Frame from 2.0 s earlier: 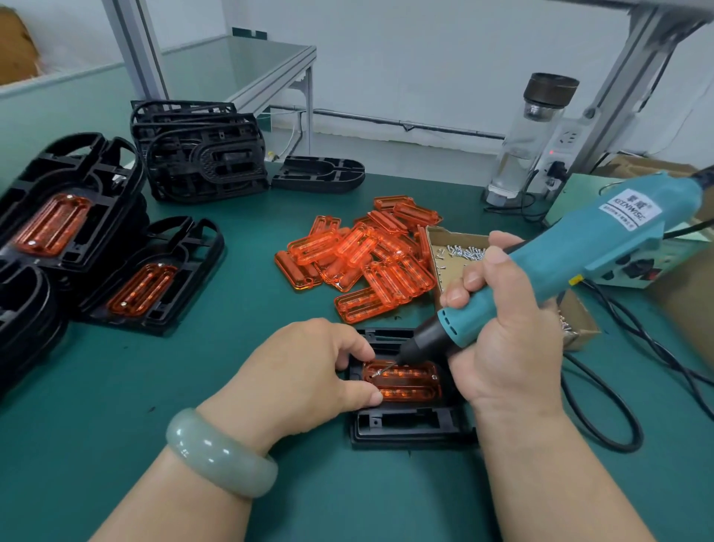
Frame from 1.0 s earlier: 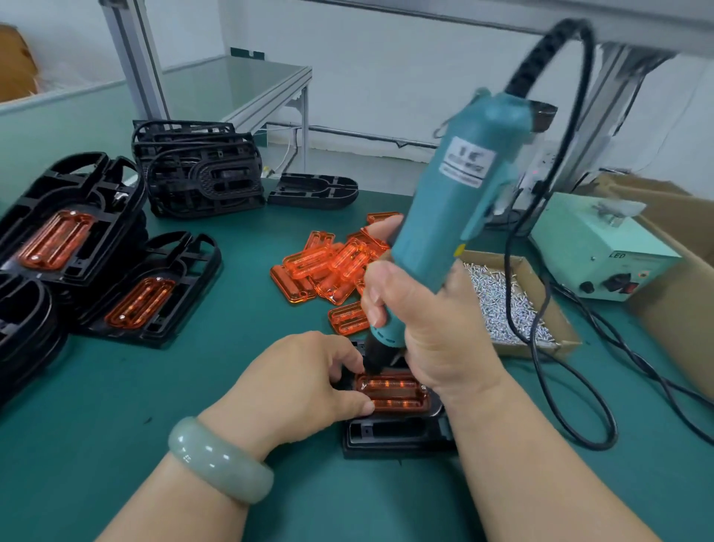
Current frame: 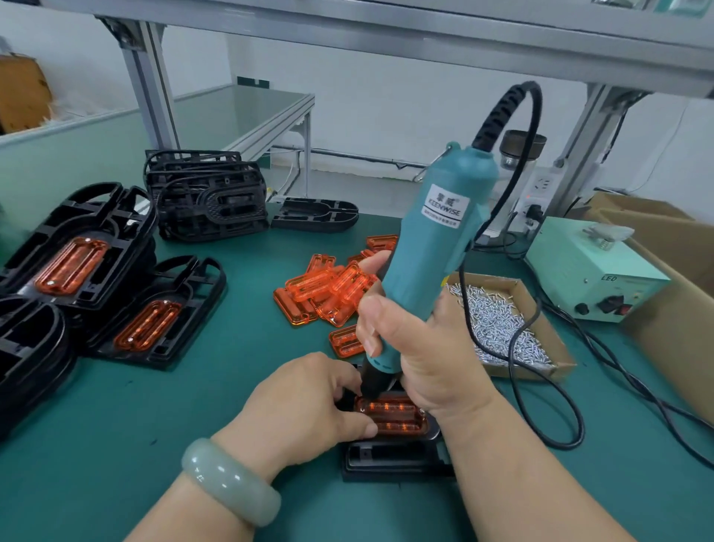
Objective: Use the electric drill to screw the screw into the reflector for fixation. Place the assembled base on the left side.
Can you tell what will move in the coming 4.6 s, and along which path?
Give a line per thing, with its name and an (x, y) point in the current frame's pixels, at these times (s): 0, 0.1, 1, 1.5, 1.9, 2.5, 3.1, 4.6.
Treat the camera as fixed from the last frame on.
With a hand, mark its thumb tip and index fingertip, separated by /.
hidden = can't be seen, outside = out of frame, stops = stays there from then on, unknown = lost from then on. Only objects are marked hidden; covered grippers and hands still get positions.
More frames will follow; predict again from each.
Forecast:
teal electric screwdriver: (430, 257) (419, 257) (444, 266) (543, 293) (558, 323) (559, 331) (547, 330) (540, 332)
black base with orange reflector: (396, 425) (395, 425) (395, 423) (406, 424) (403, 427) (401, 395) (202, 288) (156, 302)
left hand: (382, 424)/(374, 395) (383, 426)/(383, 404) (382, 425)/(374, 396) (380, 423)/(376, 382) (423, 418)/(413, 359) (414, 443)/(420, 348) (242, 299)/(199, 255) (336, 290)/(328, 263)
right hand: (359, 299)/(359, 267) (350, 300)/(351, 260) (375, 295)/(381, 270) (477, 272)/(488, 262) (552, 284)/(539, 287) (567, 289)/(553, 295) (558, 291)/(543, 296) (548, 292)/(535, 296)

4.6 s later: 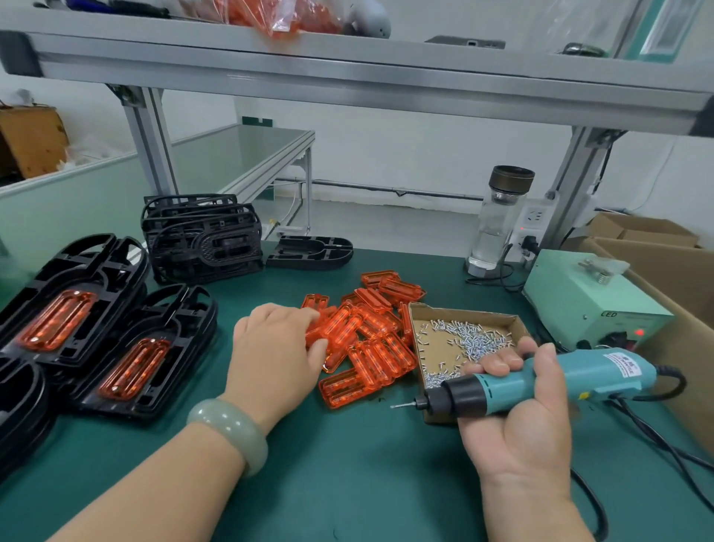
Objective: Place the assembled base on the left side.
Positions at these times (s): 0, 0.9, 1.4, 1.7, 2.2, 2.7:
teal electric screwdriver: (535, 383) (507, 362) (515, 374) (518, 376) (532, 377) (553, 383)
black plastic base: (309, 253) (309, 253) (313, 262) (322, 278) (333, 286) (351, 368)
left hand: (326, 335)/(318, 307) (334, 268)/(309, 246) (311, 284)/(309, 274) (299, 288)/(308, 283) (300, 334)/(314, 305) (310, 413)/(320, 404)
right hand: (541, 341)/(528, 343) (526, 331)/(506, 330) (523, 343)/(507, 335) (524, 341)/(509, 336) (532, 337)/(520, 341) (559, 341)/(547, 347)

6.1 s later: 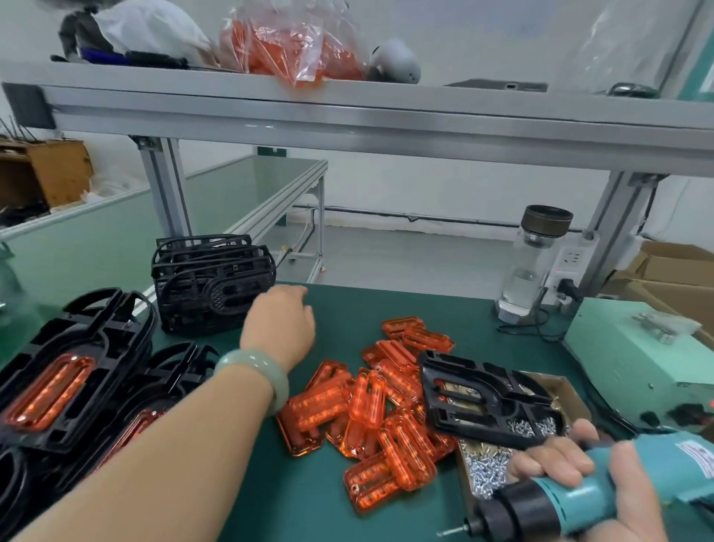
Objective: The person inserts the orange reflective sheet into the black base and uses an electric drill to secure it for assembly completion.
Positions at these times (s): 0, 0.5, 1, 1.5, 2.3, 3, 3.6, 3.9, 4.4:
teal electric screwdriver: hidden hidden hidden (628, 503) (624, 500) (648, 503) (632, 499) (629, 502) (625, 500)
black plastic base: (215, 294) (241, 312) (283, 342) (362, 397) (361, 457) outside outside stops
orange reflector: hidden hidden hidden hidden hidden (319, 418) (343, 401) (360, 391) (359, 439)

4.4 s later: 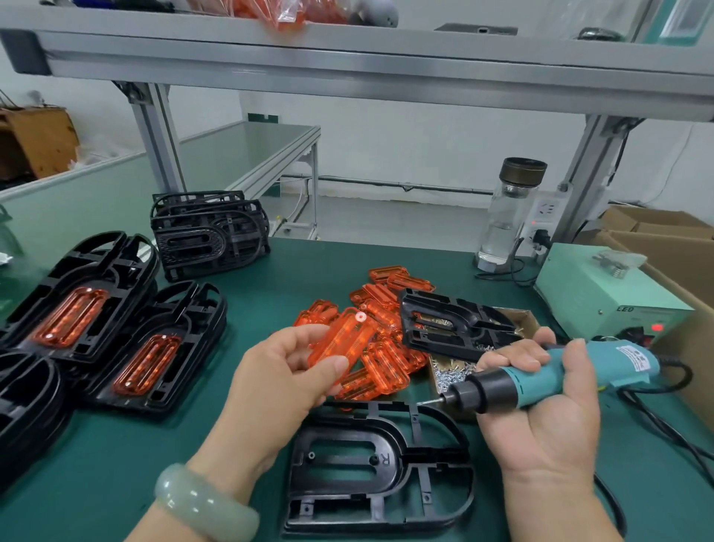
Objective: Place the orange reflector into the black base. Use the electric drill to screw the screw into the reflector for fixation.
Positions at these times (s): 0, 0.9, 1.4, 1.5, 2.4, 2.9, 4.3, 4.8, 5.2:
orange reflector: (341, 342) (377, 376) (366, 390) (361, 393) (344, 428) (345, 455) (366, 465) stops
left hand: (343, 360)/(331, 332) (362, 421)/(371, 352) (354, 412)/(366, 357) (346, 406)/(363, 356) (340, 410)/(337, 386) (343, 440)/(322, 426) (452, 367)/(451, 367) (465, 344)/(468, 349) (375, 358)/(392, 341)
right hand: (579, 340)/(550, 332) (572, 336)/(549, 335) (572, 337)/(549, 336) (570, 337)/(548, 338) (565, 335)/(543, 338) (564, 335)/(544, 338) (578, 332)/(558, 326) (570, 330)/(551, 326) (560, 332)/(546, 332)

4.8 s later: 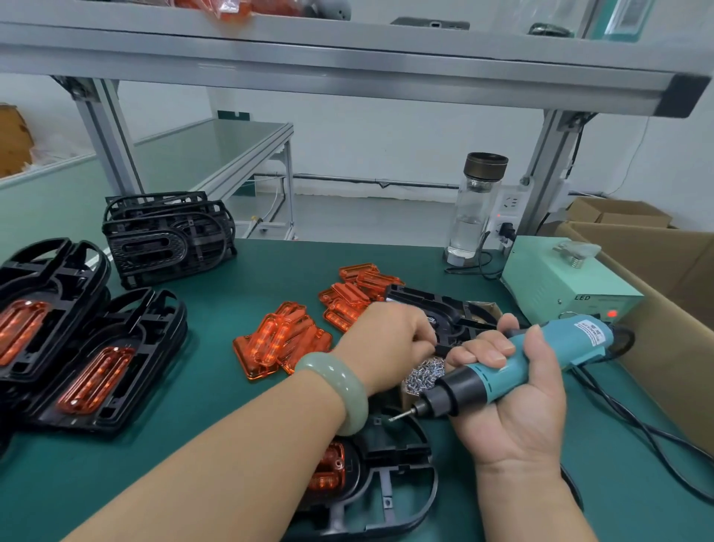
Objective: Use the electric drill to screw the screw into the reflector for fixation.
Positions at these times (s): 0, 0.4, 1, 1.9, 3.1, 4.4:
teal electric screwdriver: (519, 367) (512, 369) (501, 372) (501, 371) (518, 367) (499, 343)
black plastic base: (359, 475) (359, 475) (359, 475) (359, 475) (345, 477) (372, 491)
orange reflector: (326, 467) (326, 467) (326, 467) (326, 467) (306, 474) (341, 487)
small silver screw: hidden hidden (364, 394) (368, 403) (373, 415) (374, 469)
left hand: (431, 341)/(434, 346) (338, 361)/(353, 343) (344, 407)/(355, 405) (352, 400)/(361, 410) (313, 467)/(321, 447) (338, 475)/(342, 468)
right hand: (527, 323)/(510, 319) (518, 326)/(505, 326) (506, 328)/(495, 333) (495, 327)/(492, 334) (496, 323)/(498, 333) (435, 338)/(441, 325)

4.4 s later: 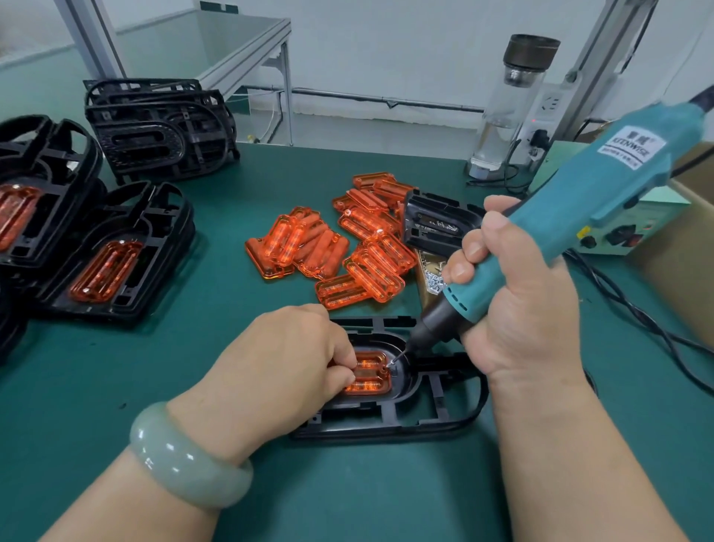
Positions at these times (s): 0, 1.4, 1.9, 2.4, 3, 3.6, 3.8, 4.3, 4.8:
teal electric screwdriver: (552, 224) (512, 188) (554, 203) (570, 210) (627, 233) (598, 229) (595, 231) (590, 230) (585, 238)
left hand: (360, 362)/(364, 357) (367, 354)/(364, 346) (373, 357)/(375, 346) (378, 350)/(381, 328) (402, 314)/(388, 315) (439, 260)/(444, 269) (444, 255)/(446, 265) (456, 253)/(458, 257) (450, 244)/(460, 240)
right hand: (477, 221)/(484, 207) (408, 242)/(426, 223) (447, 244)/(441, 212) (457, 246)/(463, 207) (578, 211)/(586, 192) (534, 216)/(538, 197) (540, 217)/(538, 200) (532, 217)/(535, 199) (549, 218)/(541, 201)

